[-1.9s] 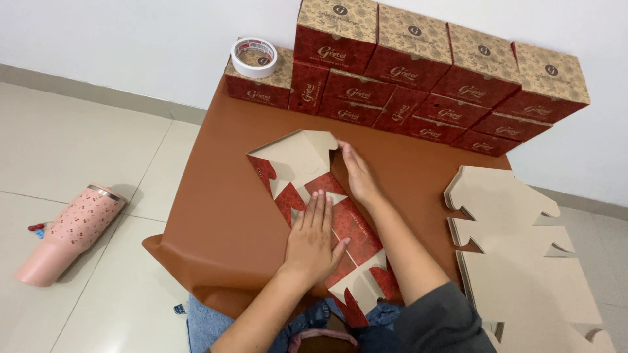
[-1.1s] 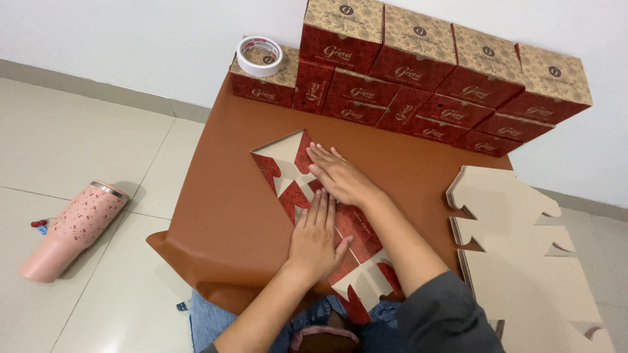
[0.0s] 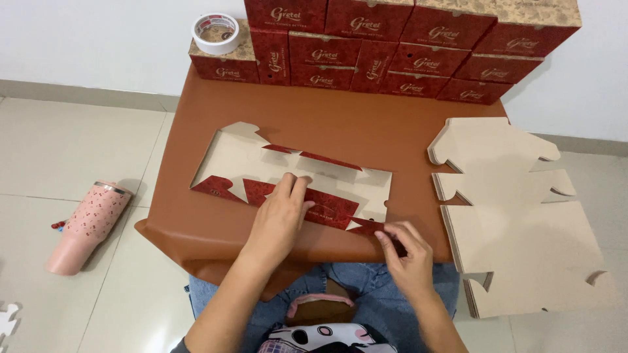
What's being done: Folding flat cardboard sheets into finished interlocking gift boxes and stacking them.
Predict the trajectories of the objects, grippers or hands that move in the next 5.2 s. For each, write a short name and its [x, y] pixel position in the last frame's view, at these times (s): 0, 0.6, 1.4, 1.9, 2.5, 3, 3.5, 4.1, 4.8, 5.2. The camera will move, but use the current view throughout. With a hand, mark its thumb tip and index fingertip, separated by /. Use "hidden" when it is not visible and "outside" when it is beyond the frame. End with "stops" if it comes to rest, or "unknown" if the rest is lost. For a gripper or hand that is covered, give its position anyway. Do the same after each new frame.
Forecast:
red and tan cardboard gift box: [294, 181] [283, 181] [280, 184] [276, 184] [280, 178] [292, 186] [316, 184] [330, 199] stops
left hand: [309, 203]/[306, 181] [306, 215]/[310, 211] [308, 216]/[309, 214] [309, 215]/[309, 217] [301, 217]/[304, 218] [261, 228]/[274, 209] [255, 239]/[268, 225] [267, 230]/[271, 224] [275, 232]/[282, 221] [298, 227]/[302, 211]
right hand: [379, 236]/[382, 230] [360, 221]/[357, 218] [356, 215]/[357, 214] [339, 220]/[336, 221] [379, 201]/[372, 199] [363, 213]/[328, 201] [327, 217]/[329, 213] [310, 223]/[306, 224] stops

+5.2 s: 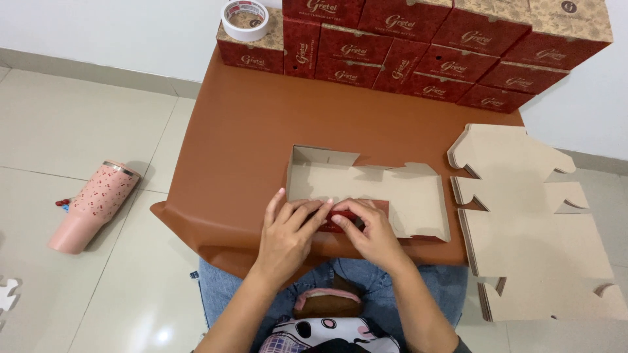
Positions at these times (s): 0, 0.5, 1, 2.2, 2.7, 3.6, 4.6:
red and tan cardboard gift box: [361, 192] [360, 193] [365, 194] [350, 179] [342, 164] [341, 158] [326, 158]
left hand: [325, 219]/[331, 203] [326, 219]/[320, 218] [328, 215]/[326, 216] [308, 222]/[313, 210] [325, 241]/[329, 224] [308, 182]/[307, 172] [299, 192]/[303, 189]
right hand: [336, 219]/[332, 214] [396, 230]/[403, 205] [381, 235]/[376, 227] [329, 225]/[326, 221] [379, 197]/[370, 193] [335, 234]/[337, 212] [334, 226]/[328, 211]

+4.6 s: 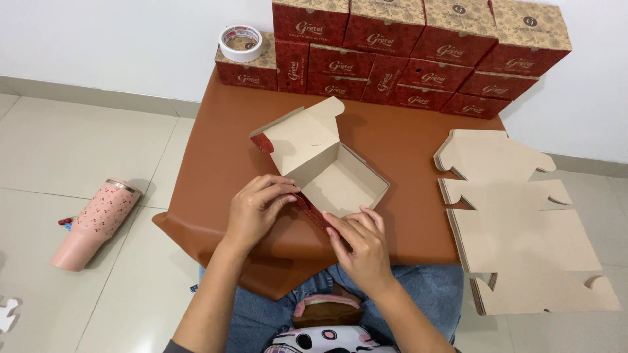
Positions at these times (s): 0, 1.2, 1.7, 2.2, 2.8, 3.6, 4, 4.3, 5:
red and tan cardboard gift box: [319, 165] [320, 166] [321, 165] [323, 165] [327, 171] [350, 179] [352, 175] [354, 176] [356, 195]
left hand: [295, 197]/[298, 194] [293, 195]/[295, 192] [306, 202]/[311, 197] [312, 204]/[318, 196] [312, 210]/[313, 179] [296, 142]/[296, 133] [301, 117]/[311, 115] [322, 141]/[315, 132] [304, 211]/[323, 166]
right hand: [329, 228]/[322, 213] [329, 223]/[325, 211] [327, 223]/[321, 213] [325, 222]/[319, 213] [379, 207]/[373, 189] [424, 159]/[408, 151] [429, 130]/[407, 130] [417, 135]/[395, 133] [396, 203]/[391, 175]

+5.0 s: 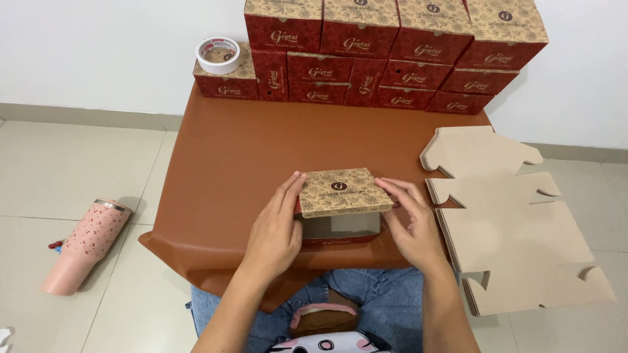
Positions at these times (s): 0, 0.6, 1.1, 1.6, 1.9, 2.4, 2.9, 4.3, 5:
red and tan cardboard gift box: [341, 204] [344, 205] [347, 203] [343, 200] [343, 202] [342, 203] [342, 204] [333, 185] outside
left hand: [289, 224]/[304, 178] [309, 218]/[317, 192] [315, 215]/[314, 180] [314, 241]/[322, 198] [317, 230]/[326, 205] [313, 227]/[318, 203] [314, 240]/[306, 212] [298, 225]/[289, 197] outside
right hand: [382, 209]/[374, 182] [379, 222]/[378, 193] [389, 208]/[382, 190] [389, 222]/[374, 198] [384, 228]/[379, 210] [381, 235]/[381, 218] [379, 239]/[379, 224] [372, 226]/[374, 205] outside

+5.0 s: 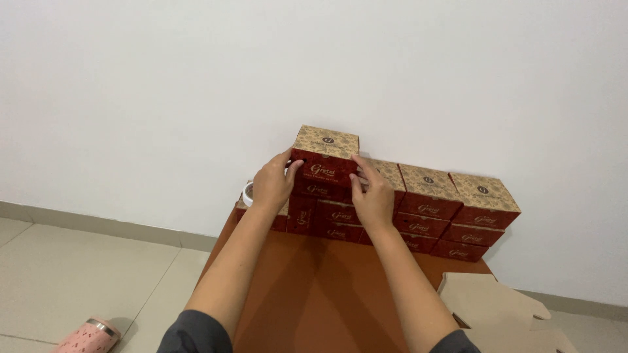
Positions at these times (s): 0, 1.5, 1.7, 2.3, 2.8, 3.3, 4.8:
die-cut cardboard box sheet: [500, 324] [500, 324] [500, 324] [500, 324] [500, 324] outside [378, 352]
left hand: [302, 161]/[292, 149] outside/[348, 322] outside/[352, 337] outside/[356, 331] outside outside outside
right hand: [354, 175]/[354, 155] outside/[382, 331] outside/[381, 341] outside/[392, 352] outside outside outside/[317, 349]

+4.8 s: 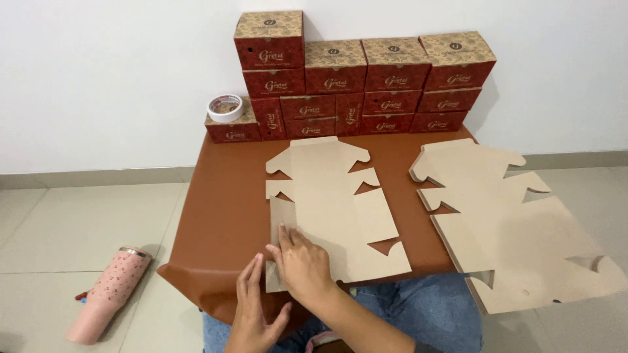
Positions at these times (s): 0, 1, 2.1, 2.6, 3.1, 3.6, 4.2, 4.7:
die-cut cardboard box sheet: [330, 214] [312, 212] [309, 208] [313, 209] [316, 225] [321, 213] stops
left hand: [290, 307]/[261, 259] [281, 251]/[277, 245] [278, 250]/[282, 228] [288, 284]/[297, 244] [276, 276]/[281, 268] [277, 232]/[263, 224] [277, 232]/[274, 211] [276, 230]/[270, 208]
right hand: [272, 245]/[286, 226] [362, 243]/[358, 229] [342, 261]/[350, 227] [341, 272]/[346, 227] [388, 274]/[370, 252] [365, 225]/[385, 198] [321, 238]/[327, 215] [285, 227]/[291, 205]

